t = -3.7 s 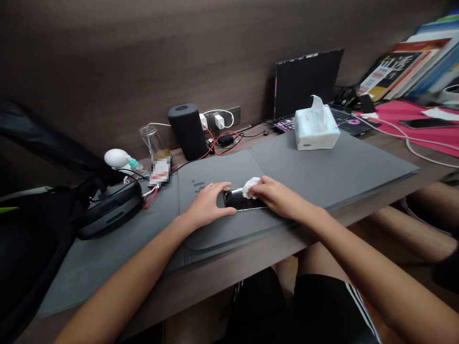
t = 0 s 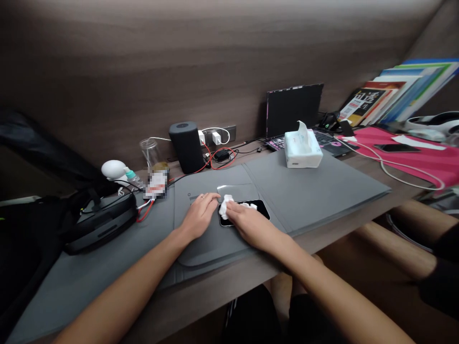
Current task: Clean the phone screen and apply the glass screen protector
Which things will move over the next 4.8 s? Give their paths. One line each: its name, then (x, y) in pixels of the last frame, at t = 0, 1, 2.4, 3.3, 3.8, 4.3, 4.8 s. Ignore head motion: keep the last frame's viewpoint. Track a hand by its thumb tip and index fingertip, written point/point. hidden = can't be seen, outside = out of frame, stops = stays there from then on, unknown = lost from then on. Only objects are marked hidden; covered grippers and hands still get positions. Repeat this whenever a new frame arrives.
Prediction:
crumpled white tissue: (229, 206) (220, 213) (242, 206) (271, 179) (289, 185) stops
clear glass screen protector: (238, 193) (238, 193) (238, 193) (238, 193) (238, 193) (241, 205) (239, 210)
left hand: (214, 199)/(222, 199) (214, 199)/(221, 198) (217, 201)/(222, 195) (218, 200)/(223, 192) (212, 196)/(214, 186) (213, 194)/(218, 190) (230, 221)/(230, 205)
right hand: (234, 218)/(220, 212) (225, 223)/(210, 222) (247, 213)/(233, 209) (273, 186)/(267, 185) (249, 196)/(241, 176) (255, 197)/(251, 200) (261, 221)/(248, 215)

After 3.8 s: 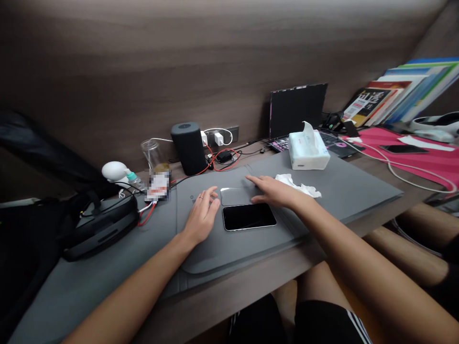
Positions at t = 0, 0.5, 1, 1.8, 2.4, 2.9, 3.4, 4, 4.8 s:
crumpled white tissue: (298, 186) (298, 186) (298, 186) (298, 186) (298, 186) (283, 187) (286, 188) (237, 220) (231, 221)
clear glass screen protector: (242, 196) (246, 209) (244, 215) (243, 216) (243, 216) (247, 217) stops
left hand: (215, 199)/(218, 189) (216, 198)/(221, 193) (235, 226)/(234, 208) (236, 229)/(233, 209) (236, 229)/(233, 209) stops
right hand: (253, 199)/(245, 178) (261, 200)/(256, 204) (267, 226)/(253, 219) (267, 225)/(254, 219) (266, 227)/(253, 220) (294, 204)/(274, 189) (284, 189)/(277, 190) (241, 219)/(233, 219) (231, 219)/(231, 224)

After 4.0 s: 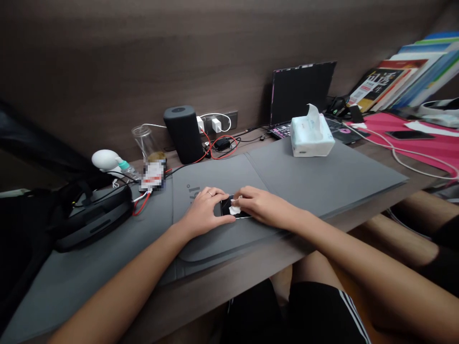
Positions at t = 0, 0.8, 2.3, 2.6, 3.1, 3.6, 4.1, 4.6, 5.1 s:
crumpled white tissue: (236, 208) (229, 210) (233, 203) (250, 208) (230, 206) (238, 203) (251, 200) (257, 199) (254, 196)
right hand: (240, 207)/(231, 208) (229, 208)/(230, 213) (235, 210)/(232, 208) (256, 207)/(246, 207) (236, 202)/(231, 206) (245, 201)/(240, 206) (255, 198)/(252, 201) (261, 198)/(259, 202) (259, 198)/(255, 198)

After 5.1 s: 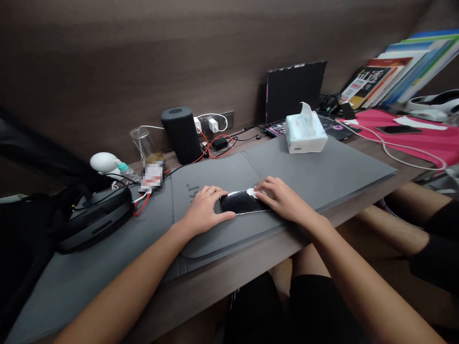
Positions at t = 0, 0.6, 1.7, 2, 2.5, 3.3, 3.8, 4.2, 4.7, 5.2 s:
crumpled white tissue: (252, 192) (257, 200) (231, 201) (244, 202) (230, 202) (248, 194) (242, 197) (256, 200) (251, 202) (246, 203)
right hand: (257, 194)/(253, 194) (266, 206)/(256, 202) (235, 203)/(233, 206) (248, 204)/(246, 208) (235, 201)/(234, 205) (252, 192)/(251, 197) (246, 198)/(244, 201) (263, 207)/(254, 200) (255, 204)/(250, 205) (248, 205)/(245, 208)

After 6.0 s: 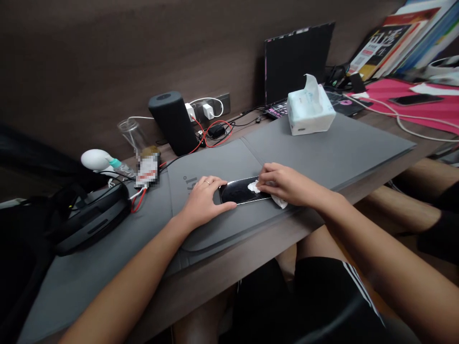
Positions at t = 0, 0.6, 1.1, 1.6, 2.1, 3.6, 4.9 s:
crumpled white tissue: (257, 188) (252, 191) (235, 194) (233, 192) (255, 198) (259, 168) (249, 189)
right hand: (258, 186)/(259, 190) (254, 190)/(255, 194) (235, 193)/(239, 197) (234, 190)/(236, 193) (237, 185)/(243, 187) (260, 168)/(262, 159) (253, 188)/(256, 195)

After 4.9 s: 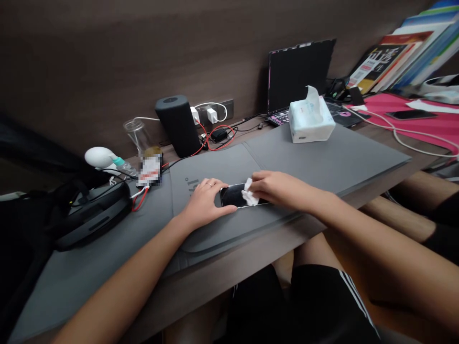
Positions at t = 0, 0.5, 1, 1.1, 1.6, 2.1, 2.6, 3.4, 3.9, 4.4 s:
crumpled white tissue: (250, 193) (233, 197) (263, 191) (257, 191) (254, 196) (252, 193) (260, 194) (263, 194) (231, 196) (258, 164)
right hand: (254, 193)/(257, 200) (238, 197)/(243, 203) (269, 190)/(274, 198) (261, 191)/(267, 198) (257, 197)/(260, 202) (256, 193)/(261, 199) (262, 196)/(266, 202) (266, 195)/(264, 198) (236, 200)/(238, 203) (261, 163)/(257, 159)

